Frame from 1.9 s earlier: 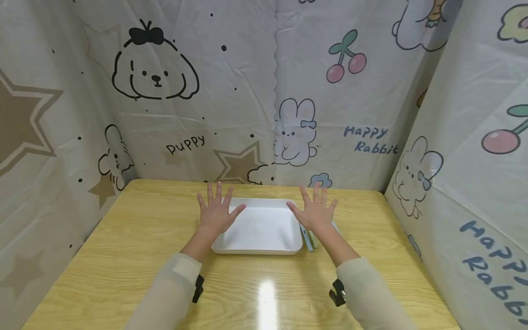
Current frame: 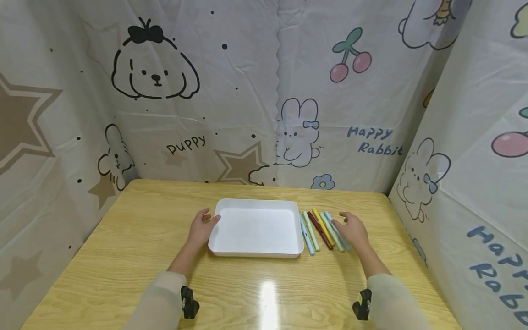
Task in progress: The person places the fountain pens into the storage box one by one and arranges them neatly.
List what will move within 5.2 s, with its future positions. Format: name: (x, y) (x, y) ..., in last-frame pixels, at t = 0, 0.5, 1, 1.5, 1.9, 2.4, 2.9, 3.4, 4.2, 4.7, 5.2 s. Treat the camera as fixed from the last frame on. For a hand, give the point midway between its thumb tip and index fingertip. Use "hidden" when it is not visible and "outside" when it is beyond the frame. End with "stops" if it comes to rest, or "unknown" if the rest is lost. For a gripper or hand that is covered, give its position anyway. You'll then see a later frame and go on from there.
light blue fountain pen: (337, 230) (337, 230) (336, 228) (337, 229) (338, 229) (339, 224) (336, 219) (329, 218) (315, 217) (308, 217) (300, 219)
right hand: (333, 215) (334, 221) (332, 225) (335, 228) (337, 228) (336, 222) (333, 218) (327, 216) (313, 216) (307, 215) (299, 218)

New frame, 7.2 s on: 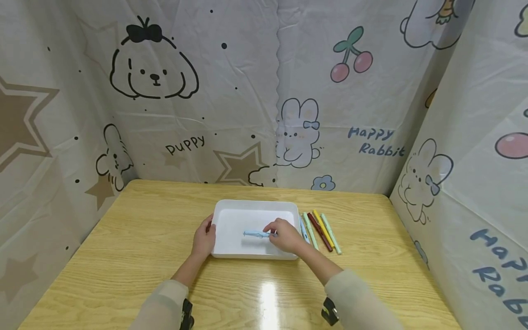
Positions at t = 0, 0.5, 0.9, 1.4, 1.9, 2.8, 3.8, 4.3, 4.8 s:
light blue fountain pen: (267, 236) (263, 241) (262, 243) (261, 246) stops
right hand: (266, 233) (263, 238) (261, 241) (261, 243) (261, 245) (260, 246) (269, 231) (286, 221) (305, 217)

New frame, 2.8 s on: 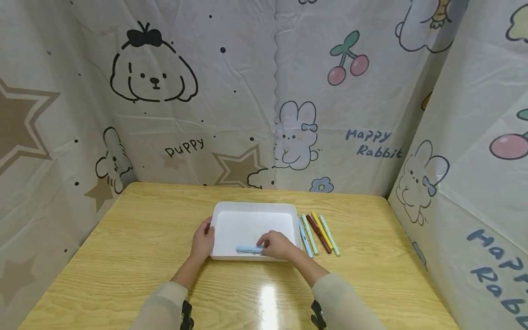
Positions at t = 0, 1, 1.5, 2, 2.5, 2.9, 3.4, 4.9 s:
right hand: (259, 248) (268, 232) (285, 223) (303, 218) (318, 219) (324, 221) (326, 227) (327, 231)

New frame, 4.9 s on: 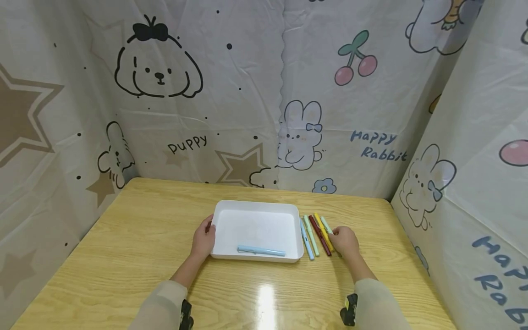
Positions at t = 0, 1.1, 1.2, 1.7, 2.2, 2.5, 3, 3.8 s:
light green fountain pen: (332, 236) (334, 226) (333, 225) (326, 222) (316, 220) (312, 221) (307, 222) (297, 225)
right hand: (329, 233) (330, 224) (328, 223) (321, 221) (312, 219) (308, 220) (303, 221) (294, 224)

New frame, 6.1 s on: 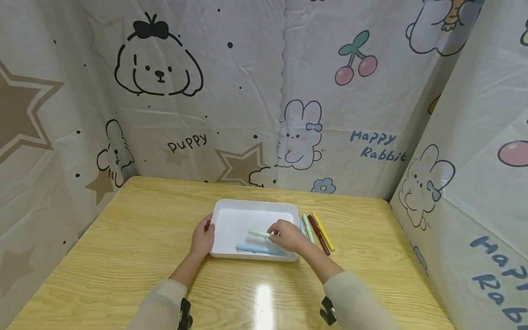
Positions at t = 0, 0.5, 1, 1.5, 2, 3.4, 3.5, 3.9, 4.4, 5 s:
light green fountain pen: (271, 237) (267, 238) (265, 240) (263, 242) (262, 243) stops
right hand: (268, 234) (264, 237) (263, 238) (262, 239) (261, 241) (259, 241) (260, 241) (263, 235) (273, 227) (288, 220)

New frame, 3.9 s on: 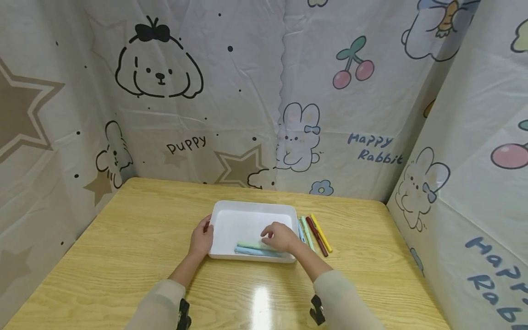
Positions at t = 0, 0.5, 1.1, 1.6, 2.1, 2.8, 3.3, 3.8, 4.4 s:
right hand: (262, 237) (271, 229) (286, 221) (301, 219) (314, 223) (323, 230) stops

